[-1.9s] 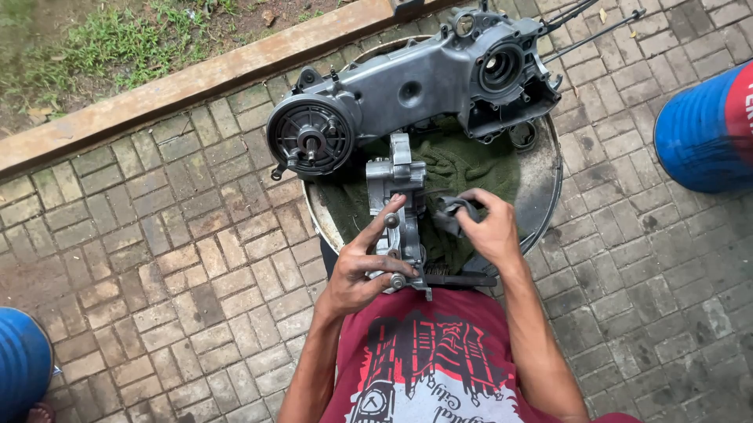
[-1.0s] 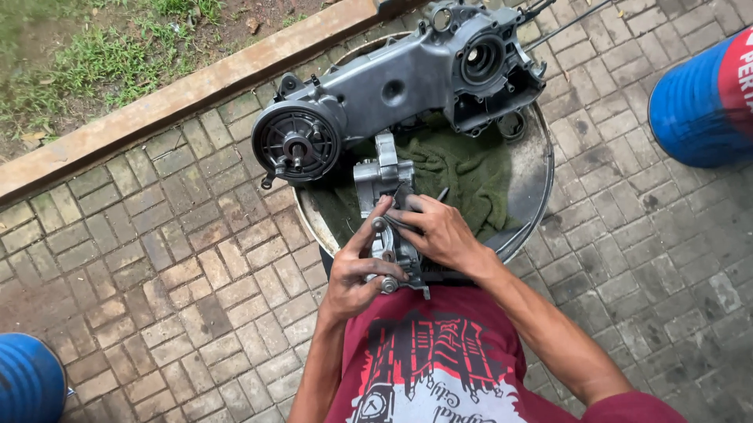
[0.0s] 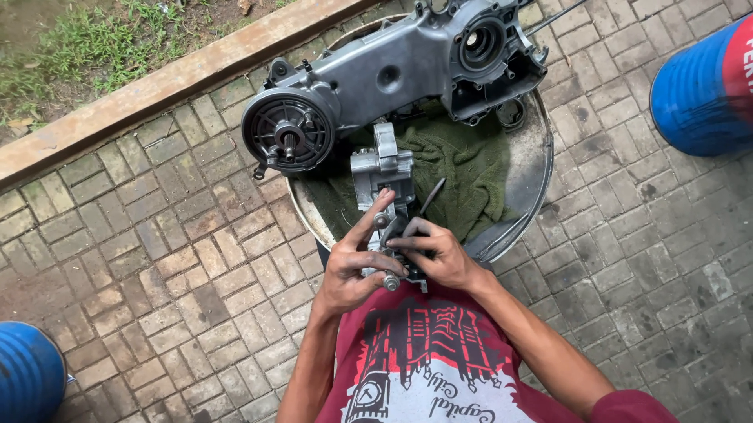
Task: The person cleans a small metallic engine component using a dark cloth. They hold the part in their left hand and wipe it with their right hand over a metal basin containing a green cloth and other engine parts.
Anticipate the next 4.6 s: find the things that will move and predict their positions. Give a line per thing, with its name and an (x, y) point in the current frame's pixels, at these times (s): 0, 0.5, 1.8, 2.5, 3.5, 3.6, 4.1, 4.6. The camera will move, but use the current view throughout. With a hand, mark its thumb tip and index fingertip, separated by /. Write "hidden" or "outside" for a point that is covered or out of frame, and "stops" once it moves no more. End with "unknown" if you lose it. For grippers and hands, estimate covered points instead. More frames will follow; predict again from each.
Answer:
small silver crankcase half with two studs: (385, 203) (385, 206) (402, 205) (397, 210) (402, 222) (401, 221) (393, 213) (397, 203)
dark grey cloth: (399, 235) (409, 208) (436, 233) (436, 233) (463, 231) (468, 229) (447, 238) (457, 243)
thin metal scraper tool: (433, 195) (433, 195) (433, 195) hidden (495, 211) (502, 206) (468, 226) (470, 271)
left hand: (393, 279)/(406, 273) (397, 276)/(406, 269) (423, 269)/(428, 259) (411, 275)/(420, 253) (402, 304)/(417, 268) (412, 298)/(420, 268) (442, 255)/(431, 234) (433, 253)/(444, 225)
right hand: (402, 248)/(389, 243) (401, 203)/(388, 194) (435, 216)/(431, 196) (435, 200)/(431, 187) (487, 215)/(478, 215) (486, 204)/(475, 210) (472, 235)/(454, 224) (453, 266)/(450, 274)

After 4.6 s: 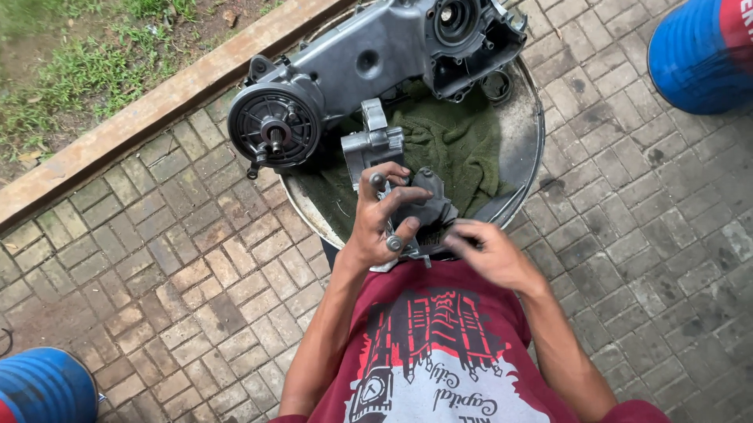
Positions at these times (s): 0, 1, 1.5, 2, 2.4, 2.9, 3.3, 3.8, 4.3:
small silver crankcase half with two studs: (379, 176) (399, 177) (376, 186) (375, 187) (380, 188) (381, 187) (382, 184) stops
dark grey cloth: (431, 200) (439, 219) (424, 229) (423, 226) (425, 216) (423, 218) (425, 215) (423, 210) (425, 207)
thin metal scraper tool: (461, 239) (444, 262) (432, 257) (439, 256) (453, 252) (453, 249) (457, 252) (455, 244) (456, 252)
left hand: (419, 222)/(428, 194) (456, 220)/(451, 202) (410, 212)/(412, 204) (407, 205)/(406, 203) (411, 209)/(411, 208) (417, 210)/(415, 205) stops
right hand: (446, 237)/(445, 245) (441, 261)/(428, 243) (432, 258)/(420, 242) (444, 264)/(440, 242) (450, 252)/(438, 240) (451, 246)/(444, 239) (450, 251)/(442, 240) (451, 237)/(440, 241) (453, 249)/(440, 238)

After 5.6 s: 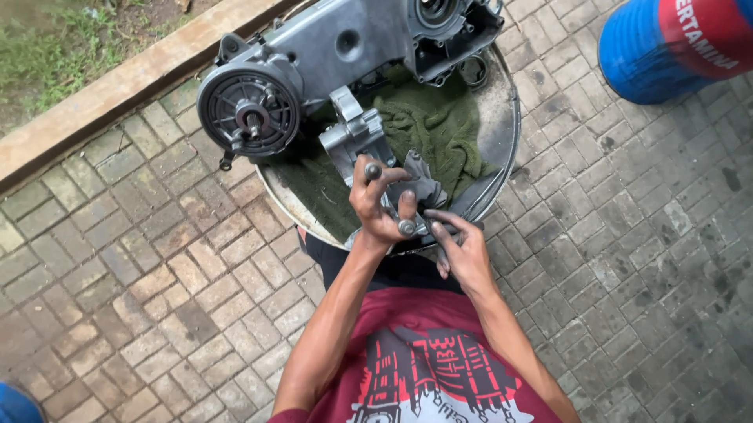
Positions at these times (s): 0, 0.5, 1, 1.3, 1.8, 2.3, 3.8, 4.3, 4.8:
dark grey cloth: (421, 182) (419, 180) (420, 180) (420, 179) (414, 179) (416, 172) (403, 191) stops
thin metal scraper tool: (439, 226) (438, 231) (448, 233) (447, 233) (440, 236) (445, 235) (459, 234) stops
left hand: (411, 194)/(410, 182) (413, 193)/(411, 178) (417, 190)/(413, 177) (408, 193)/(411, 182) (409, 186)/(408, 174) (415, 188)/(413, 175) (421, 182)/(417, 172) stops
right hand: (435, 225)/(425, 210) (439, 227)/(428, 215) (446, 231)/(435, 214) (440, 232)/(431, 217) (437, 237)/(428, 218) (440, 234)/(434, 212) (443, 227)/(450, 236) (447, 229)/(455, 239) (448, 223)/(455, 232)

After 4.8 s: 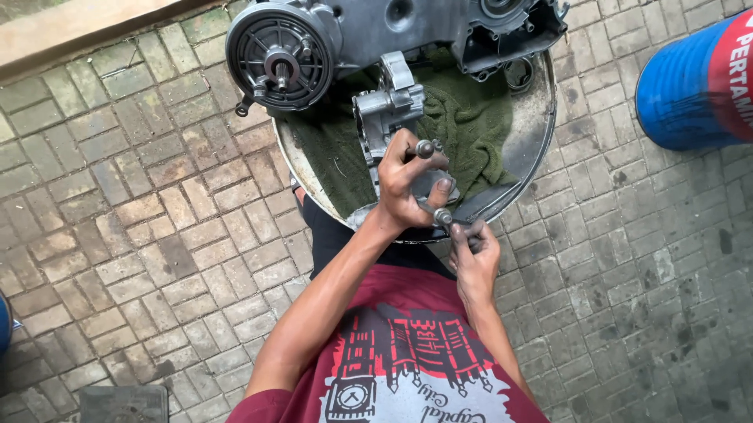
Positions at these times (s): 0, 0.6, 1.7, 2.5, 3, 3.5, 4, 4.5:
small silver crankcase half with two studs: (394, 141) (392, 148) (412, 147) (394, 149) (390, 153) (390, 153) (389, 152) (385, 155)
thin metal scraper tool: (469, 237) (521, 208) hidden hidden hidden hidden hidden hidden
right hand: (457, 226)/(462, 237) (513, 197)/(507, 199) (434, 227)/(444, 219) (446, 221)/(453, 218) (486, 182)/(484, 183) (496, 190)/(479, 179) (471, 215)/(465, 210) (448, 227)/(456, 222)

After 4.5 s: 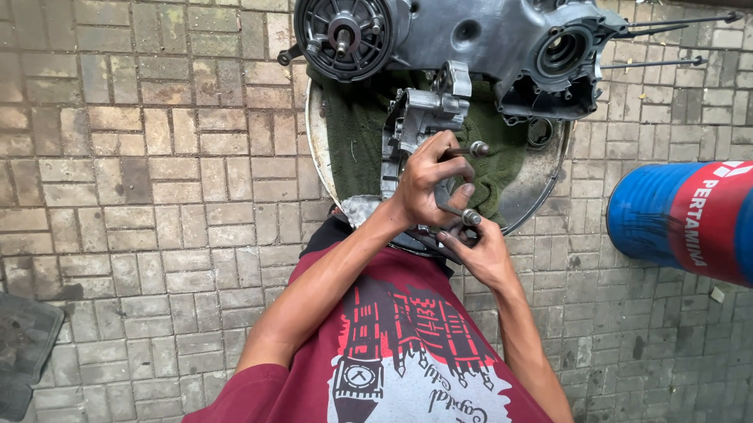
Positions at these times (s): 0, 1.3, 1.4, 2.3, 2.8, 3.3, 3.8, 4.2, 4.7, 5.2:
small silver crankcase half with two studs: (421, 146) (421, 147) (422, 146) (433, 148) (431, 148) (431, 148) (430, 148) (429, 153) (437, 153) (441, 151)
dark-handled wire brush: (435, 247) (435, 247) (435, 247) (435, 247) (435, 247) (435, 247) (435, 247) (435, 247) (461, 250) (444, 252)
left hand: (474, 185)/(468, 182) (472, 188)/(468, 182) (471, 185)/(467, 179) (458, 226)/(473, 181) (462, 224)/(470, 183) (456, 232)/(465, 181) (466, 229)/(472, 181) (468, 226)/(469, 182) (500, 227)/(494, 185) (501, 224)/(492, 184)
right hand: (439, 239)/(447, 237) (419, 232)/(436, 233) (425, 232)/(440, 234) (423, 213)/(437, 216) (411, 220)/(430, 224) (423, 220)/(440, 222) (431, 215)/(442, 217) (426, 208)/(433, 208) (449, 243)/(459, 227) (436, 245)/(439, 230)

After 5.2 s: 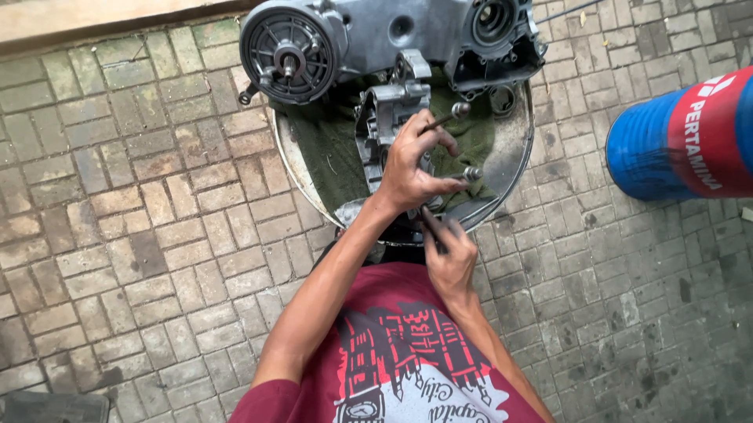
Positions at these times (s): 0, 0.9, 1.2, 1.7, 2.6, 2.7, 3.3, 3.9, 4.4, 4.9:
small silver crankcase half with two studs: (395, 135) (391, 133) (385, 135) (380, 134) (380, 128) (379, 127) (379, 130) (380, 131) (382, 131) (379, 137)
left hand: (470, 186)/(453, 153) (462, 187)/(447, 155) (460, 186)/(444, 154) (457, 186)/(441, 154) (459, 182)/(443, 152) (459, 181)/(442, 152) (455, 185)/(442, 154) stops
right hand: (425, 227)/(423, 212) (430, 240)/(415, 227) (466, 195)/(454, 192) (413, 212)/(423, 202) (424, 206)/(427, 198) (420, 214)/(432, 204) (411, 207)/(421, 199) (409, 209)/(417, 193) (410, 208)/(418, 195) (411, 207)/(416, 188)

